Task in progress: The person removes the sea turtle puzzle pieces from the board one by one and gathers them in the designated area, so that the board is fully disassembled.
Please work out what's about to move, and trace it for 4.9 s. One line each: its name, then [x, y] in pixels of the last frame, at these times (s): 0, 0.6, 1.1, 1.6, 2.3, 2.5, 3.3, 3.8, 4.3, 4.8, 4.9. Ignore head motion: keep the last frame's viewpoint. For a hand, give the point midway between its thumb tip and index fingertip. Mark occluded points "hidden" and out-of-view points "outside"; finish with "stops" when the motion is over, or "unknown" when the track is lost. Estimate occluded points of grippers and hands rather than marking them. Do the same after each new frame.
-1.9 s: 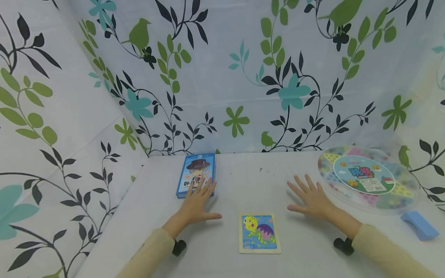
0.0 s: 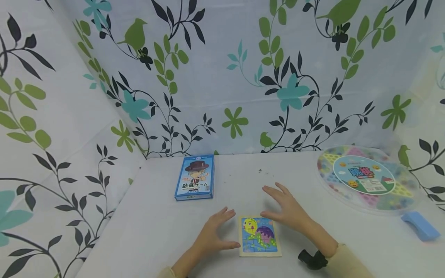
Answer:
left hand: [234, 226] [238, 236] [240, 237] stops
right hand: [258, 199] [249, 205] [245, 209] [243, 216] [243, 221] stops

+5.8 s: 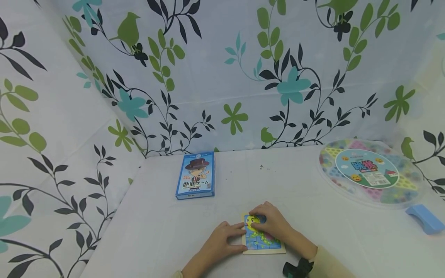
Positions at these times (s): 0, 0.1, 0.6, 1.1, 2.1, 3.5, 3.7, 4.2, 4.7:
blue and yellow corner puzzle piece with turtle's face: [250, 220] [250, 220] [250, 220] [251, 220] [251, 220] [251, 219] [251, 218] [258, 212] [268, 207]
right hand: [247, 219] [247, 219] [247, 219] [247, 219] [246, 219] [247, 218] [248, 216] [255, 211] [267, 207]

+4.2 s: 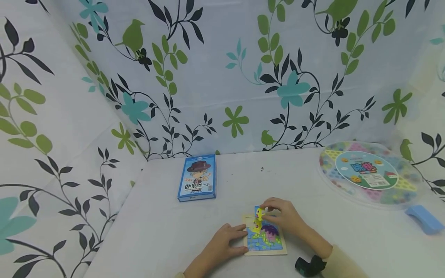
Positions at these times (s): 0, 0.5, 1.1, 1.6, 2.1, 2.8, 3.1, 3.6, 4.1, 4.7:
blue and yellow corner puzzle piece with turtle's face: [259, 212] [270, 208] [284, 203] [288, 204] [292, 203] stops
right hand: [256, 212] [268, 208] [283, 203] [287, 203] [290, 203] [291, 202] [291, 202] [291, 202] [286, 196] [266, 198]

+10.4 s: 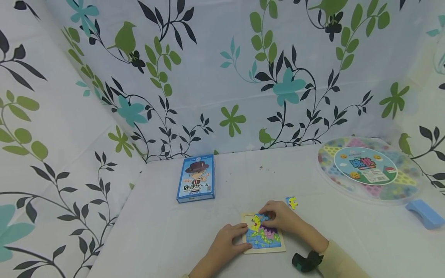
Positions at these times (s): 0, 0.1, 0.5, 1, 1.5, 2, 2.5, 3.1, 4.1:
blue edge puzzle piece with yellow patch: [260, 219] [260, 219] [261, 219] [260, 220] [260, 219] [260, 218] [259, 218] [264, 212] [288, 202]
right hand: [256, 218] [256, 218] [256, 220] [256, 218] [257, 217] [257, 217] [256, 216] [262, 210] [287, 202]

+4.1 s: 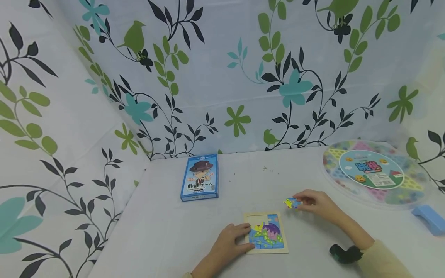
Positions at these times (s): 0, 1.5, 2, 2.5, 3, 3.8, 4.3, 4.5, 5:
blue edge puzzle piece with yellow patch: [292, 203] [310, 202] stops
right hand: [291, 203] [309, 201] [309, 201] [309, 198] [290, 197] [271, 213] [267, 221] stops

